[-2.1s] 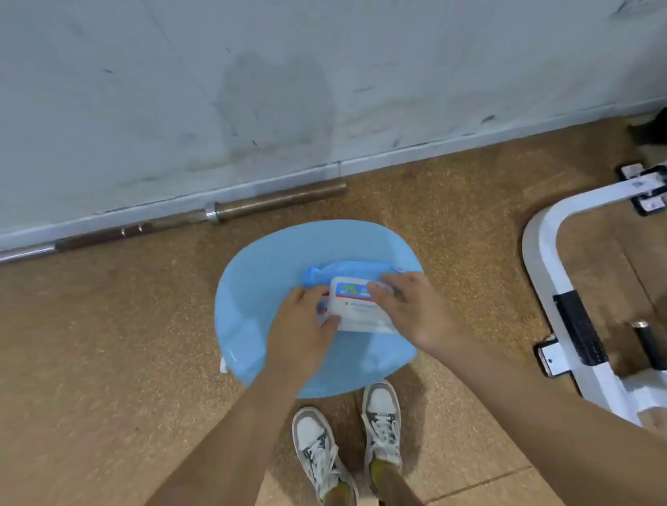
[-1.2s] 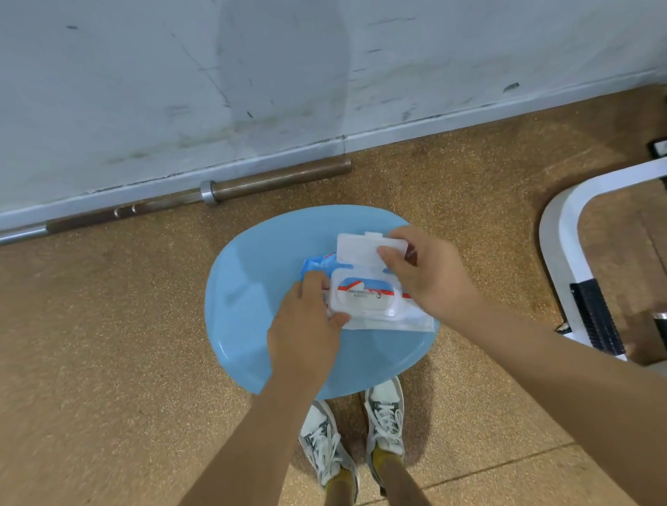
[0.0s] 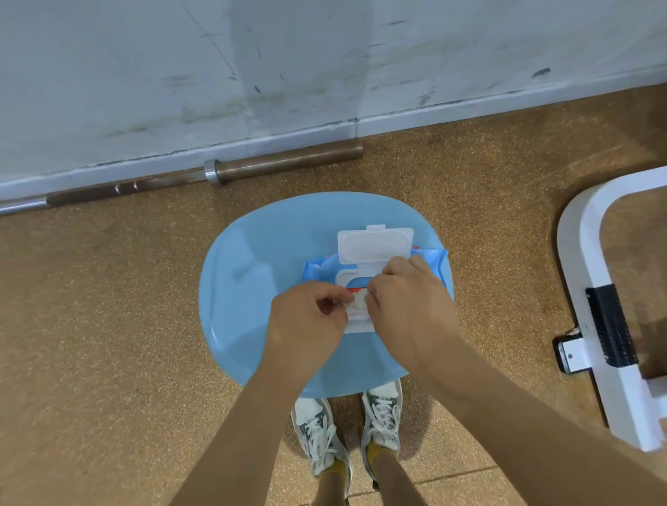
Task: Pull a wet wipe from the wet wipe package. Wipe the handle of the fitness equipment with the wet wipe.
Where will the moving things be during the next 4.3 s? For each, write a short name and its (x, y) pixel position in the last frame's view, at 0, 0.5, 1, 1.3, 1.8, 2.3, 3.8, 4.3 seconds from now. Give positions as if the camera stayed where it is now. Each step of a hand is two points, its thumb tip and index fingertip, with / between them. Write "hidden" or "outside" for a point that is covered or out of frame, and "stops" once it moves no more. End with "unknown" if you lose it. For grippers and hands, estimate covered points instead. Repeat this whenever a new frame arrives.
blue and white wet wipe package with flip lid: (367, 292) (362, 295) (372, 301) (374, 304) stops
white wet wipe: hidden hidden (371, 306) (372, 299) (370, 285) (392, 279) hidden hidden
left hand: (335, 308)/(357, 300) (352, 304)/(358, 297) (361, 294)/(363, 290) (357, 290)/(363, 301) (333, 273)/(343, 291) (344, 308)/(342, 286) unknown
right hand: (371, 290)/(368, 289) (372, 303)/(388, 309) (383, 286)/(392, 296) (380, 315)/(374, 286) (391, 257)/(384, 282) (422, 271)/(406, 264) unknown

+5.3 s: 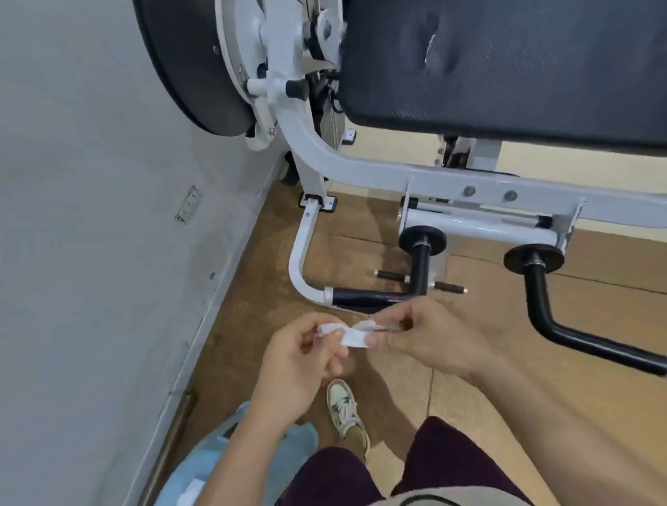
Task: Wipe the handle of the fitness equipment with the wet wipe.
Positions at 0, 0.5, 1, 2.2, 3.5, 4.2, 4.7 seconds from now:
white wet wipe: (352, 334) (332, 297) (332, 292) (329, 294) (342, 302) (354, 299) (372, 303)
left hand: (341, 330)/(347, 333) (337, 282)/(333, 278) (326, 284)/(338, 276) (328, 291)/(335, 283) (338, 297)/(345, 287) (355, 298)/(361, 289) (368, 296)/(372, 288)
right hand: (361, 332)/(362, 346) (338, 309)/(334, 314) (333, 287)/(333, 299) (339, 293)/(332, 292) (349, 311)/(350, 294) (362, 304)/(360, 294) (382, 314)/(389, 300)

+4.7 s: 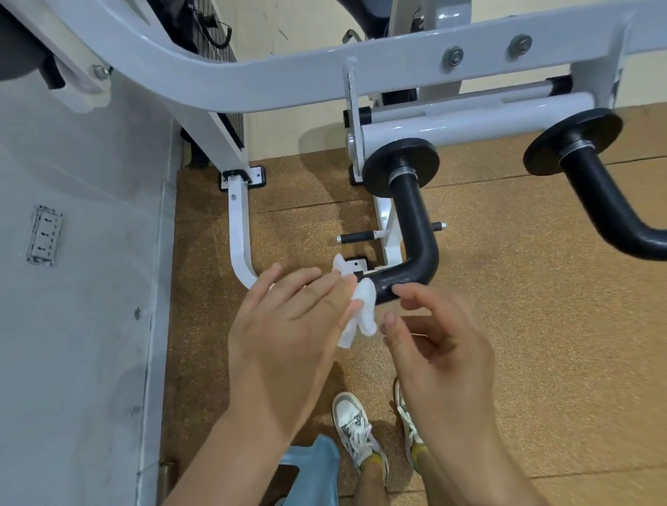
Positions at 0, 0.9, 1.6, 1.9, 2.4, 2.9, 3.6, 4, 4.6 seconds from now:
white wet wipe: (359, 304) (411, 288) (425, 267) (408, 272) (413, 271) (417, 233) (409, 209) (404, 174) (404, 167)
left hand: (349, 295)/(349, 275) (401, 274)/(396, 267) (424, 259)/(427, 243) (397, 280)/(411, 246) (393, 283)/(407, 268) (408, 276)/(411, 263) (417, 253)/(401, 246) (433, 238)/(409, 204) (402, 198)/(408, 158)
right hand: (383, 316)/(389, 289) (427, 294)/(431, 264) (419, 281)/(416, 257) (422, 264)/(413, 260) (428, 263)/(419, 260) (426, 234)/(420, 234) (414, 204)/(412, 202) (412, 180)/(407, 173) (414, 172)/(402, 171)

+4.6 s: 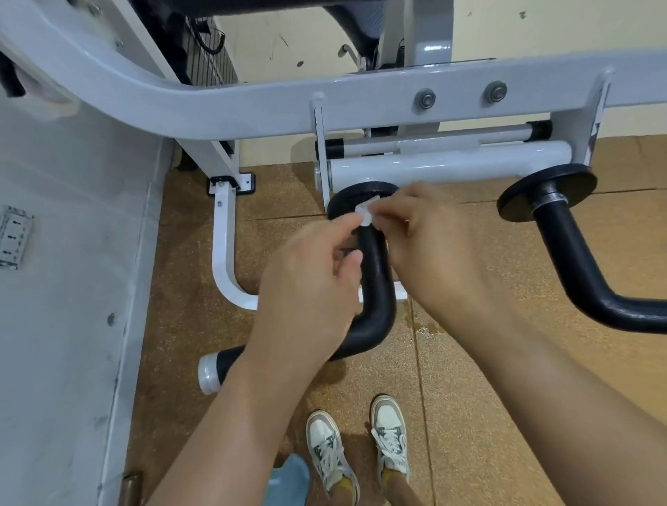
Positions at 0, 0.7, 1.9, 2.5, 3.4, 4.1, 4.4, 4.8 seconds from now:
white wet wipe: (366, 213) (378, 212) (402, 268) (394, 247) (387, 339) (300, 376) (294, 375) (242, 388)
left hand: (359, 250)/(369, 207) (378, 221)/(387, 205) (392, 276)/(408, 238) (384, 305)/(390, 267) (329, 350)/(339, 315) (225, 366)/(235, 343) (214, 381)/(209, 344) (226, 409)/(204, 351)
right hand: (379, 216)/(367, 214) (383, 215)/(377, 213) (399, 240)/(393, 256) (395, 254)/(390, 243) (380, 350)/(394, 334) (297, 381)/(311, 367) (287, 382)/(303, 362) (241, 395)/(244, 376)

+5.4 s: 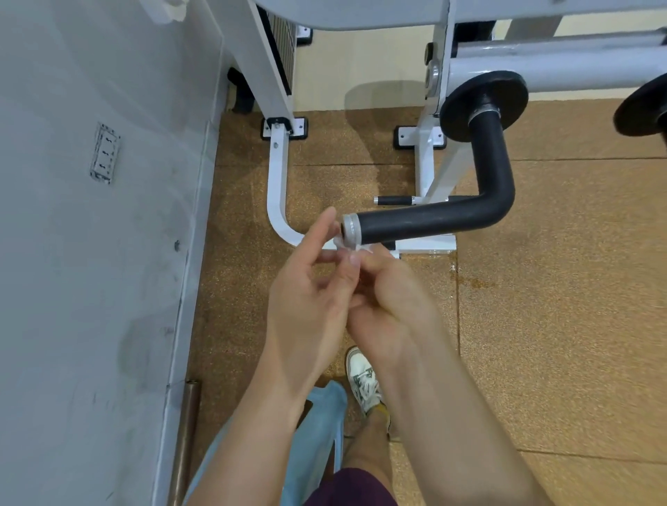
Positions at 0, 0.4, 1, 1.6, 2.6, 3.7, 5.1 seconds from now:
white wet wipe: (352, 246) (352, 248) (347, 249) (349, 225) (362, 210) (385, 207) (479, 185)
left hand: (359, 255)/(343, 208) (367, 251)/(377, 224) (340, 247)/(362, 258) (346, 201)/(369, 206) (367, 210)/(376, 190) (391, 202)/(398, 200) (483, 178)/(472, 204)
right hand: (342, 257)/(333, 235) (345, 256)/(340, 235) (343, 265)/(324, 267) (404, 261)/(385, 220) (457, 247)/(475, 203) (447, 262)/(438, 210) (535, 195)/(536, 157)

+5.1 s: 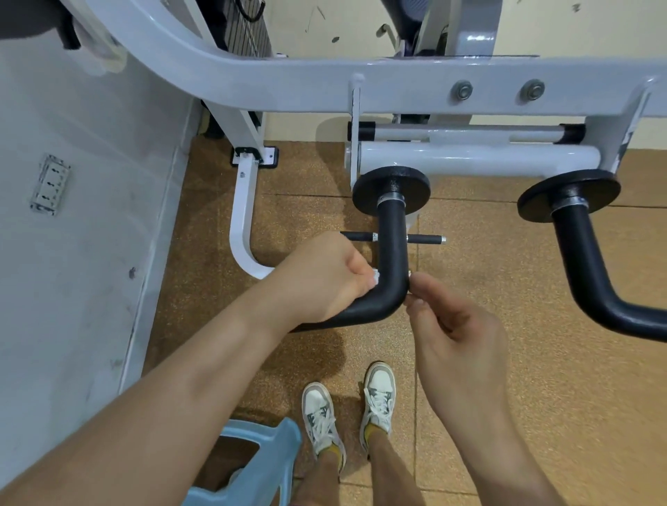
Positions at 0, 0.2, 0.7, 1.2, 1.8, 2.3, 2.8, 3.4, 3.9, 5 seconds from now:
white wet wipe: (374, 276) (374, 260) (374, 221) (381, 203) (432, 203) (427, 197) (411, 219) (441, 228) (470, 295) outside
left hand: (376, 271)/(368, 293) (369, 265)/(385, 255) (376, 223)/(381, 211) (383, 194)/(380, 181) (418, 215)/(427, 199) (415, 200)/(430, 198) (381, 210)/(406, 197) (468, 196)/(436, 162) (478, 313)/(467, 276) outside
right hand: (415, 299)/(399, 276) (411, 294)/(395, 270) (402, 249)/(388, 218) (396, 212)/(390, 188) (421, 205)/(420, 203) (417, 201)/(418, 200) (401, 228)/(404, 220) (458, 201)/(453, 197) (486, 264)/(474, 272) outside

